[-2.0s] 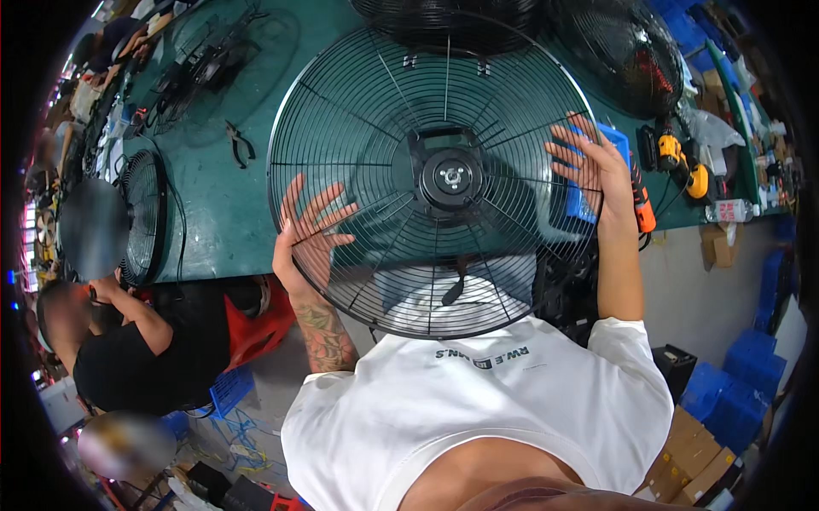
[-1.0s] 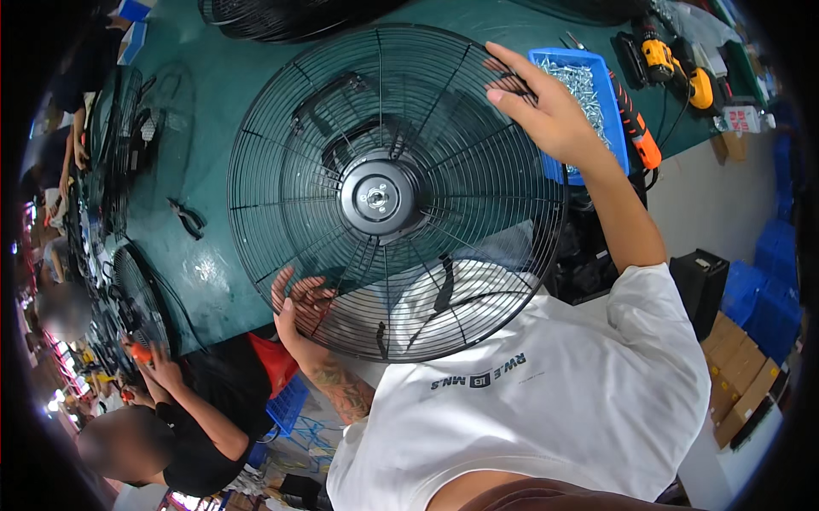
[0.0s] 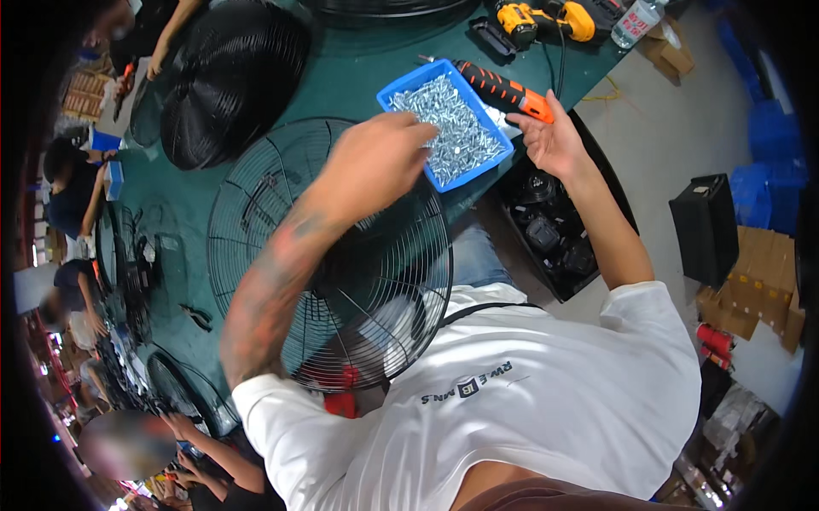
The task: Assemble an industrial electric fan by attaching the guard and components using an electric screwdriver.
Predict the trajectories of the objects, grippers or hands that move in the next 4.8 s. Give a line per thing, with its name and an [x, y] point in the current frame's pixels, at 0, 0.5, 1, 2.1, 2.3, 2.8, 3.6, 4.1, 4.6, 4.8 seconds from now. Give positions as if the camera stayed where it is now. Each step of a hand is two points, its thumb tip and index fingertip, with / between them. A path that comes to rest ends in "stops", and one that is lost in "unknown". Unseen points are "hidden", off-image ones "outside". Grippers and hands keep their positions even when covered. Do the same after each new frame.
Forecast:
orange and black electric screwdriver: [508, 95] [515, 96] [513, 95] [512, 98] [517, 92] [523, 58] [558, 63] [553, 120] [329, 317] [311, 327]
handful of silver screws: hidden hidden hidden [437, 97] [434, 89] [298, 50] [315, 155] [332, 226] hidden hidden
left hand: [418, 157]/[428, 134] [470, 144]/[475, 136] [458, 119]/[469, 118] [465, 85]/[446, 108] [466, 74]/[441, 98] [307, 25]/[296, 55] [473, 128]/[462, 129] [370, 222]/[366, 226] [314, 327]/[306, 316] [316, 331]/[306, 320]
right hand: [551, 93]/[512, 117] [548, 99]/[514, 115] [545, 101]/[516, 112] [539, 106]/[507, 121] [538, 104]/[518, 115] [529, 57]/[539, 48] [549, 40]/[545, 31] [716, 107]/[656, 14] [464, 466]/[324, 379] [403, 490]/[281, 398]

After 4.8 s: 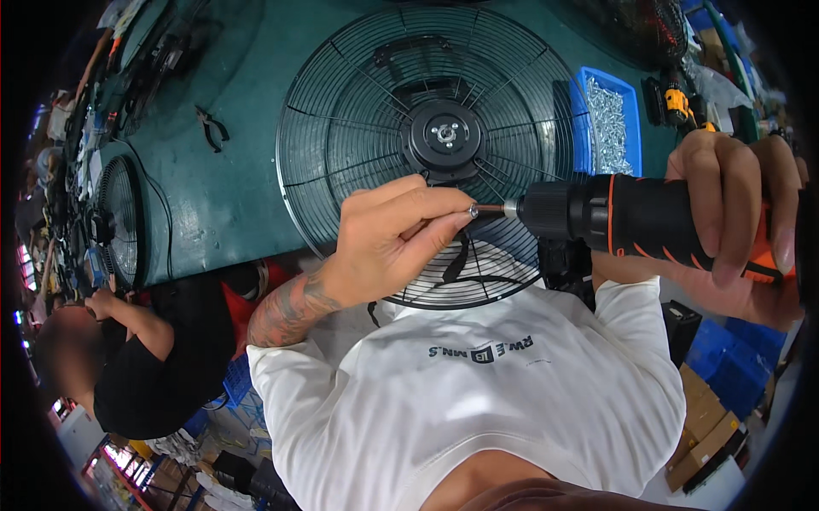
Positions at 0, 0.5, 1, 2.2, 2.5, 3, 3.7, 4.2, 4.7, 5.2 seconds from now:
orange and black electric screwdriver: [665, 220] [648, 206] [598, 41] [524, 31] [503, 32] [565, 16] [579, 105] [523, 123] [471, 122] [421, 12]
handful of silver screws: hidden hidden [236, 189] hidden hidden [244, 182] hidden hidden hidden [251, 233]
small silver screw: [473, 211] [469, 206] [479, 83] [435, 87] [420, 93] hidden hidden hidden hidden hidden
small silver screw: hidden hidden hidden hidden hidden hidden [453, 146] [451, 169] [438, 171] [392, 113]
left hand: [459, 218]/[467, 200] [453, 216]/[459, 199] [260, 156]/[249, 138] [293, 168]/[290, 145] [290, 165]/[291, 148] [237, 164]/[250, 142] [436, 167]/[429, 161] [439, 187]/[422, 176] [434, 188]/[404, 163] [239, 223]/[237, 202]
right hand: [778, 322]/[785, 261] [781, 305]/[781, 229] outside [494, 36]/[478, 16] [491, 37]/[467, 13] outside [754, 163]/[718, 41] [706, 189]/[634, 28] [670, 145]/outside outside

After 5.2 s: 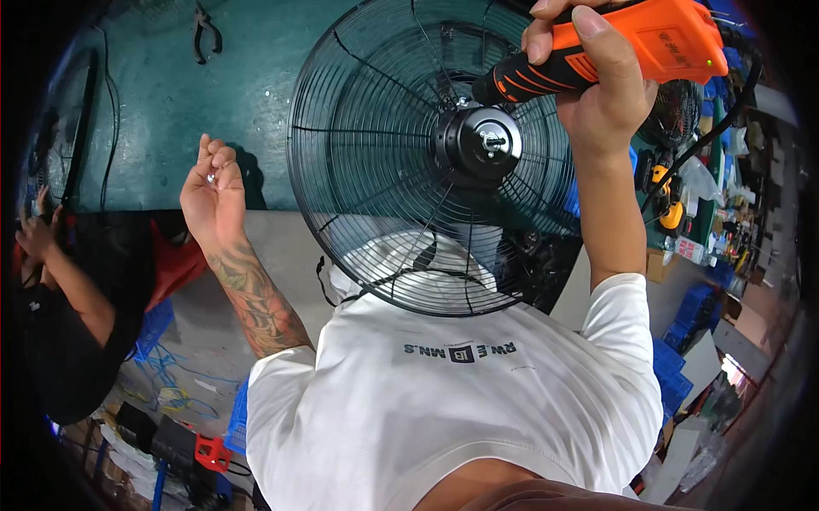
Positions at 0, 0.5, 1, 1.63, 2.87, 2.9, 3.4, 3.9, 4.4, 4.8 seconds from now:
orange and black electric screwdriver: [601, 54] [586, 59] [579, 54] [590, 65] [578, 53] [576, 49] [678, 216] [668, 247] [665, 263] [658, 279]
small silver screw: hidden hidden hidden hidden [419, 148] [419, 148] [435, 152] [445, 171] stops
left hand: [201, 160]/[204, 134] [223, 116]/[237, 73] [320, 84]/[348, 92] [311, 78]/[314, 81] [415, 146]/[412, 148] [425, 154]/[417, 155] [445, 172]/[435, 158] [449, 193]/[437, 180] stops
right hand: [595, 23]/outside [554, 44]/[564, 18] [569, 68]/outside [592, 108]/[528, 37] [522, 74]/[489, 34] [520, 63]/[490, 27] [748, 302]/[755, 205] [732, 348]/[739, 248] [721, 362]/[741, 269] [697, 386]/[720, 304]

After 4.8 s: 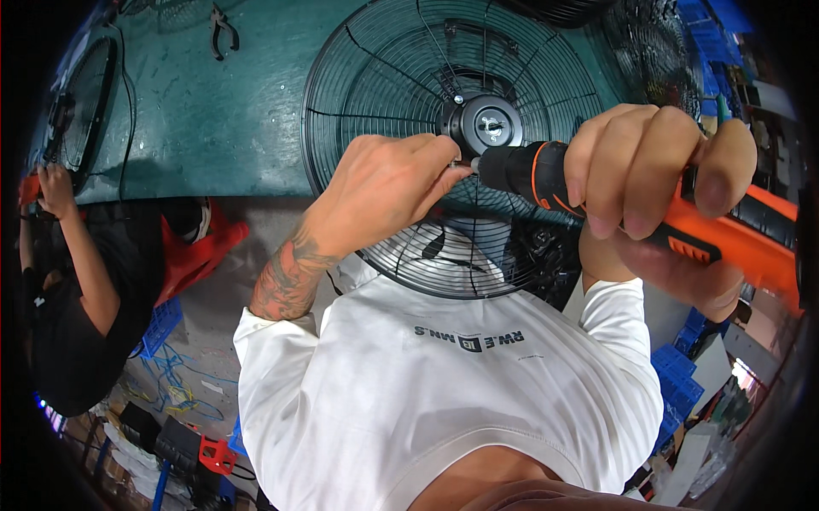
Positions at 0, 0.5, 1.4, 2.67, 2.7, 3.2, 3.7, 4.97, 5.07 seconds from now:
orange and black electric screwdriver: [646, 202] [615, 146] [554, 135] [647, 237] [649, 238] [665, 200] [633, 183] [679, 135] [661, 118]
handful of silver screws: hidden [217, 119] [335, 123] hidden hidden hidden hidden hidden hidden
small silver screw: hidden hidden hidden [459, 185] [460, 185] [524, 163] [507, 168] stops
left hand: [451, 173]/[444, 162] [227, 91]/[230, 82] [356, 120]/[364, 117] [458, 201]/[457, 184] [458, 202]/[457, 185] [330, 116]/[284, 82] [316, 110]/[325, 99] [313, 117]/[307, 86] [309, 119]/[302, 89]
right hand: [709, 321]/[709, 207] [647, 181]/[573, 89] [558, 187]/[512, 120] [683, 347]/[697, 254] [682, 347]/[696, 253] [679, 238]/[657, 165] [627, 215]/[607, 153] [656, 119]/[650, 91] [626, 93]/[620, 77]

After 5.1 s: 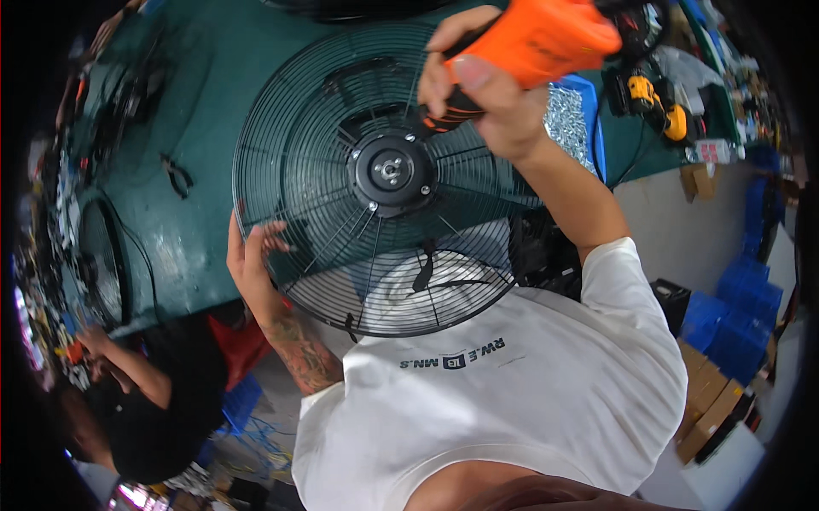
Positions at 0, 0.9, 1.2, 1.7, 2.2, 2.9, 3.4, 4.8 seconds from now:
orange and black electric screwdriver: [518, 57] [463, 52] [458, 52] [464, 45] [397, 105] [452, 62] [515, 42] [364, 65]
right hand: [444, 68]/[437, 50] [406, 79]/[404, 71] [400, 77]/[399, 72] [427, 32]/[423, 41] [371, 155]/[362, 119] [416, 72]/[407, 52] [545, 6]/outside [299, 116]/[299, 101]

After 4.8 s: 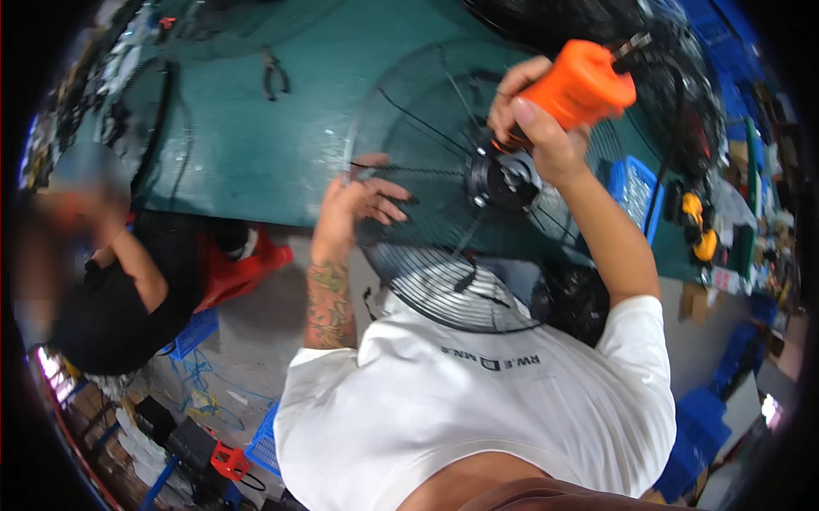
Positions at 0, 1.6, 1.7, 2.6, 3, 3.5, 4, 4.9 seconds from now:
black wire fan guard with motor: [502, 181] outside outside outside outside outside outside hidden
orange and black electric screwdriver: [563, 96] [672, 314] [677, 328] [658, 228] [655, 238] stops
left hand: [369, 180]/[385, 162] [209, 12]/[219, 2] [258, 4]/[253, 4] [187, 6]/[195, 14] [447, 110]/[451, 80] [503, 207]/[501, 196] [515, 199]/[512, 194] [556, 289]/[568, 226]
right hand: [509, 99]/[505, 87] [682, 323]/[679, 306] [687, 330]/[685, 316] [664, 262]/[648, 248] [593, 307]/[588, 306] [568, 274]/[556, 265] [550, 284]/[561, 284] [637, 324]/[617, 272]

